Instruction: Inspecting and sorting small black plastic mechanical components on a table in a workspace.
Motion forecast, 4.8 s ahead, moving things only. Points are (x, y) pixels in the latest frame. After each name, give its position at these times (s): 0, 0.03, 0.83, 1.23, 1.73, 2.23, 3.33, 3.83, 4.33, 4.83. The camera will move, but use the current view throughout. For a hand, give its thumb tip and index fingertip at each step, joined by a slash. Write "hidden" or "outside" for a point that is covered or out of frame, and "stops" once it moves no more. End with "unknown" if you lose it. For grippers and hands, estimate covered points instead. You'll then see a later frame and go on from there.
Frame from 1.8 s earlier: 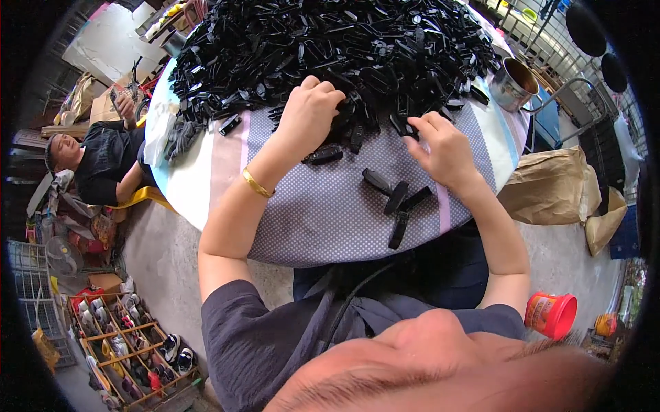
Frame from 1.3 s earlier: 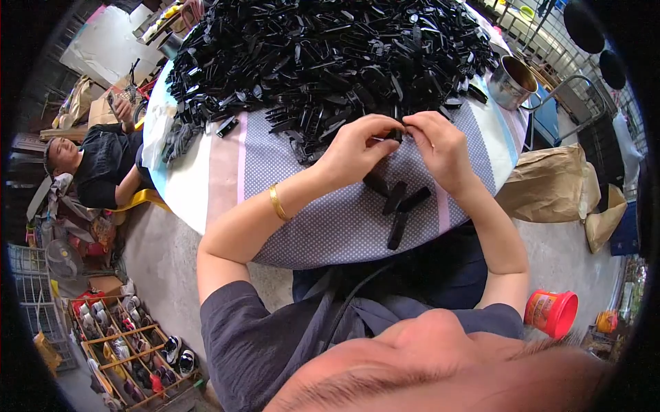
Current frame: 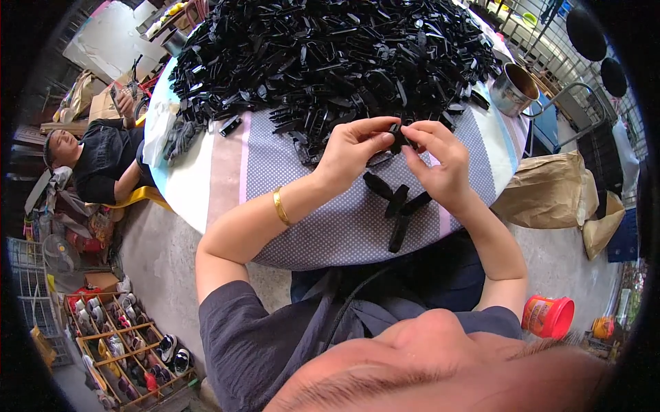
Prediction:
black plastic clip: (397, 138) (397, 138) (382, 156) (385, 170) (388, 187) stops
black plastic clip: hidden hidden hidden hidden (417, 148) (409, 136) (398, 144) (397, 197) stops
left hand: (387, 140)/(395, 120) (387, 139)/(395, 120) (391, 145)/(400, 130) (402, 198)/(402, 179) (375, 148)/(371, 133) (389, 145)/(395, 126) (389, 141)/(402, 128) (391, 163)/(399, 147) (383, 148)/(388, 127) (366, 143)/(370, 127)
right hand: (407, 149)/(405, 129) (407, 149)/(405, 130) (395, 158)/(394, 140) (398, 165)/(388, 141) (415, 159)/(411, 143) (406, 146)/(407, 125) (395, 160)/(398, 147) (412, 145)/(417, 137) (420, 141)/(414, 117) (412, 143)/(401, 129)

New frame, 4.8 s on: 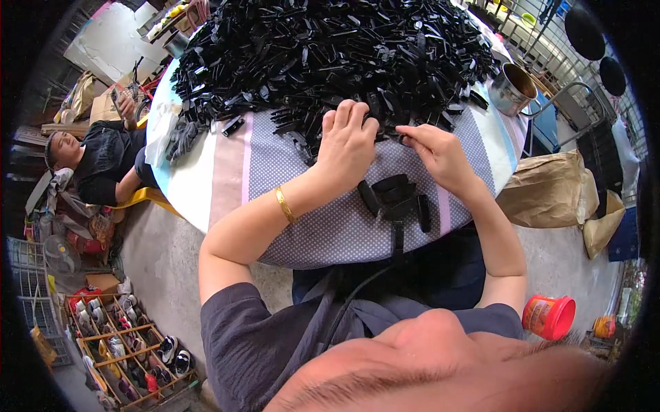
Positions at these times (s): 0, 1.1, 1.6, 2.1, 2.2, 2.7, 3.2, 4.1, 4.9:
black plastic clip: (394, 134) (405, 143) (402, 138) (403, 158) (404, 161) (410, 179) stops
black plastic clip: hidden hidden hidden hidden (397, 130) (400, 137) (414, 117) (400, 131) (405, 169)
left hand: (366, 143)/(371, 127) (388, 145)/(395, 128) (390, 138)/(398, 121) (395, 152)/(400, 143) (397, 164)/(396, 157) (366, 127)/(355, 117) (385, 135)/(384, 106) (387, 137)/(394, 118) (377, 138)/(371, 126)
right hand: (412, 142)/(401, 128) (411, 142)/(406, 135) (401, 147)/(404, 132) (414, 157)/(404, 143) (418, 150)/(404, 136) (407, 150)/(405, 131) (416, 128)/(415, 114) (401, 145)/(400, 123) (411, 161)/(411, 153)

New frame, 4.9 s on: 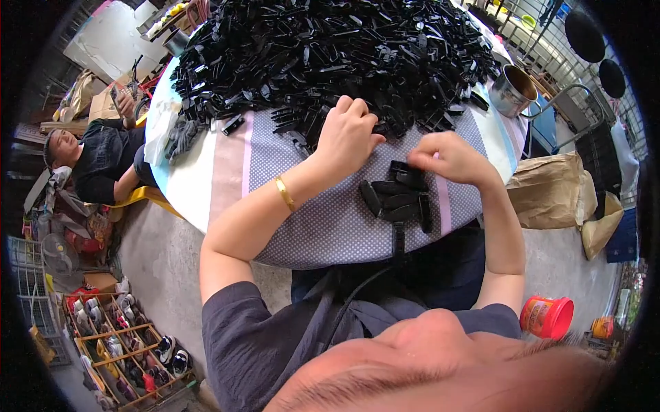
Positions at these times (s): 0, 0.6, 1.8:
left hand: (379, 139)/(373, 126) (387, 137)/(382, 118) (387, 130)/(392, 111)
right hand: (413, 161)/(412, 154) (404, 133)/(405, 125) (400, 130)/(399, 117)

